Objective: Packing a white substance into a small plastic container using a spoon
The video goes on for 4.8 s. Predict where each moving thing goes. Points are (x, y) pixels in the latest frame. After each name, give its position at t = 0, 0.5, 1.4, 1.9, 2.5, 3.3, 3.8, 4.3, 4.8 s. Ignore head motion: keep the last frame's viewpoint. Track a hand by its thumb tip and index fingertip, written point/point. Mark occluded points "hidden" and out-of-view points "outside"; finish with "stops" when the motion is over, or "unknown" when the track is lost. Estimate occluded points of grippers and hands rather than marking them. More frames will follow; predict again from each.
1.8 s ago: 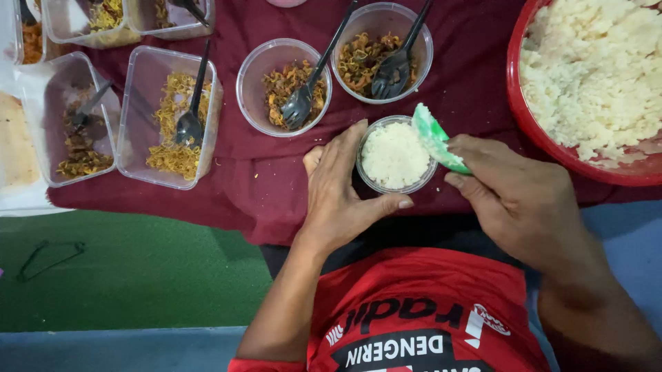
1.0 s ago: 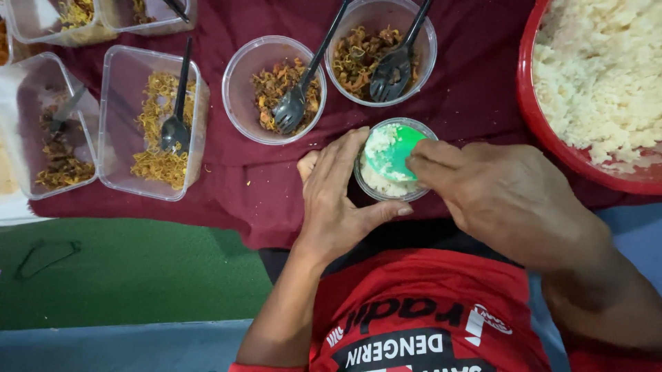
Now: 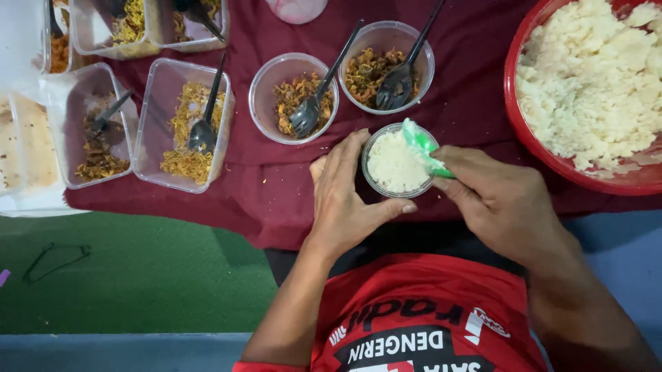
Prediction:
green plastic rice spoon: (425, 151) (408, 171) (406, 152) (402, 154) (407, 158) (411, 165) (411, 167) (428, 157) (434, 147)
small round plastic container of white rice: (400, 160) (399, 162) (399, 163) (400, 161) (401, 167) (404, 175) (405, 172) (407, 166) (403, 167)
left hand: (414, 209)/(365, 135) (411, 210)/(368, 134) (411, 208)/(374, 138) (410, 204)/(372, 137) (409, 211)/(376, 137) (408, 216)/(383, 143) (408, 214)/(382, 143) (417, 213)/(381, 136) (420, 220)/(377, 139)
right hand: (439, 183)/(433, 157) (425, 198)/(417, 175) (432, 187)/(414, 161) (435, 185)/(418, 177) (417, 188)/(411, 169) (425, 192)/(420, 172) (426, 192)/(421, 175) (438, 181)/(431, 170) (442, 179)/(438, 163)

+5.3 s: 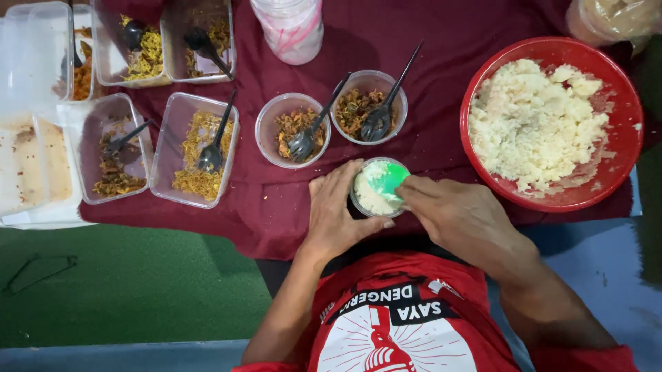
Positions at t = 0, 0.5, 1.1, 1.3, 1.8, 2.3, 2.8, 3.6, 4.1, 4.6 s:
green plastic rice spoon: (392, 182) (385, 183) (384, 182) (393, 184) (400, 171) (390, 173) (391, 171) (403, 174) (389, 181) (387, 179)
left hand: (391, 227)/(361, 165) (390, 226)/(363, 164) (388, 221)/(364, 159) (381, 213)/(358, 156) (395, 218)/(360, 152) (396, 215)/(364, 154) (396, 217)/(364, 157) (396, 227)/(366, 161) (393, 222)/(365, 161) (393, 221)/(366, 159)
right hand: (409, 201)/(394, 196) (413, 209)/(391, 197) (405, 201)/(393, 191) (406, 204)/(396, 191) (408, 196)/(404, 185) (415, 199)/(398, 187) (410, 191)/(400, 188) (409, 201)/(406, 189) (409, 213)/(394, 196) (409, 197)/(397, 199)

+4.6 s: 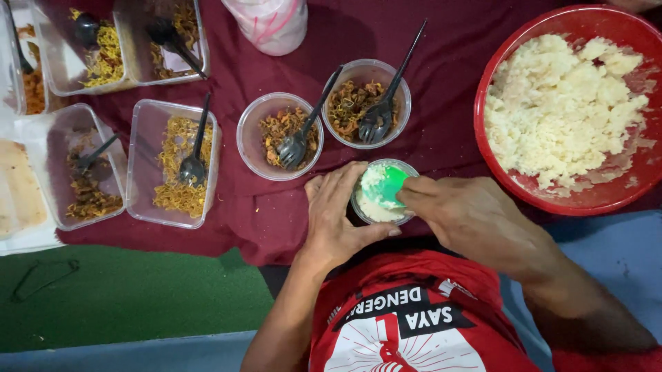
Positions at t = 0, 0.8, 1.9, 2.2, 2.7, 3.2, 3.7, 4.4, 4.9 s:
green plastic rice spoon: (390, 185) (393, 203) (389, 188) (387, 188) (393, 192) (399, 192) (390, 187) (393, 195) (400, 192)
right hand: (416, 205)/(403, 207) (406, 227)/(400, 216) (418, 225)/(399, 206) (419, 215)/(412, 216) (413, 216)/(402, 208) (413, 221)/(407, 209) (422, 224)/(399, 205) (408, 223)/(397, 212) (413, 216)/(405, 205)

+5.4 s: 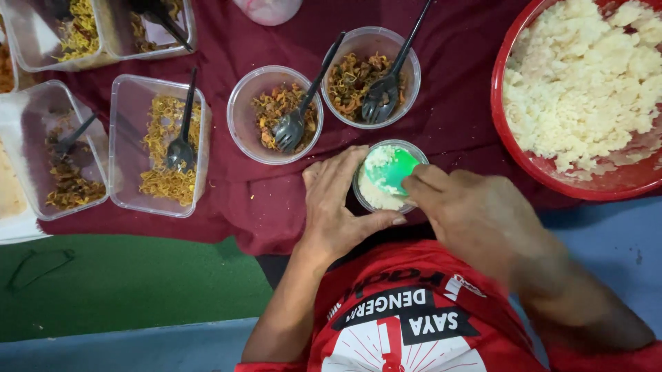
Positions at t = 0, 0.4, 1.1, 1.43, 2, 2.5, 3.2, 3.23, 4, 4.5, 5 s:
green plastic rice spoon: (397, 170) (396, 169) (408, 178) (396, 173) (397, 171) (402, 189) (399, 175) (399, 174) (397, 173) (414, 182) (402, 175)
right hand: (431, 206)/(406, 185) (419, 194)/(411, 181) (422, 208)/(414, 196) (423, 211)/(405, 189) (427, 194)/(407, 183) (419, 219)/(414, 198) (423, 216)/(405, 189) (424, 215)/(407, 192) (422, 200)/(408, 186) (428, 215)/(418, 192) (420, 206)/(408, 184)

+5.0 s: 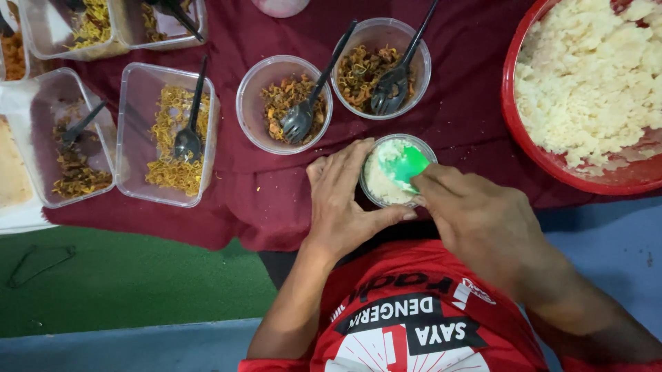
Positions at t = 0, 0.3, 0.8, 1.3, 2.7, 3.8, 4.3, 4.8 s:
left hand: (415, 215)/(374, 144) (413, 215)/(372, 143) (411, 215)/(374, 145) (411, 221)/(370, 140) (410, 221)/(376, 145) (394, 206)/(368, 142) (406, 207)/(367, 140) (414, 213)/(373, 140)
right hand: (427, 198)/(415, 177) (441, 197)/(421, 192) (428, 190)/(418, 173) (427, 205)/(416, 189) (425, 193)/(415, 177) (424, 199)/(418, 178) (428, 203)/(425, 182) (434, 195)/(415, 173)

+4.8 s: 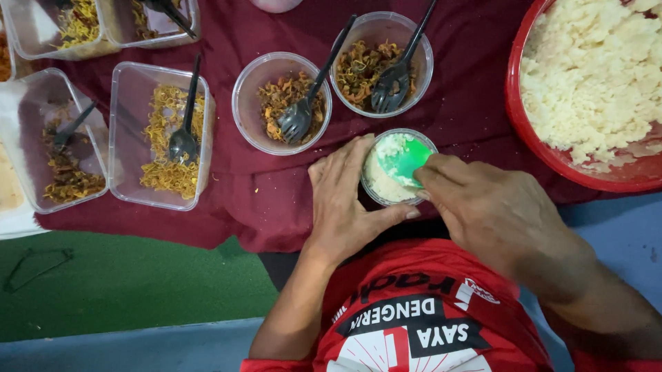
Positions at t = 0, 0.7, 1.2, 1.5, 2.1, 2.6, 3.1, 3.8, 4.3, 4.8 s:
green plastic rice spoon: (411, 161) (406, 157) (409, 165) (411, 179) (422, 164) (415, 180) (418, 164) (405, 162) (401, 164) (414, 176)
left hand: (416, 213)/(373, 140) (415, 211)/(375, 139) (411, 211)/(366, 136) (414, 218)/(371, 139) (412, 227)/(377, 140) (405, 220)/(370, 140) (414, 210)/(370, 140) stops
right hand: (437, 196)/(417, 173) (439, 186)/(417, 168) (428, 195)/(423, 172) (427, 212)/(418, 191) (433, 195)/(431, 183) (428, 212)/(424, 193) (433, 198)/(432, 177) (432, 194)/(420, 187) (426, 188)/(414, 170) (429, 208)/(422, 190)

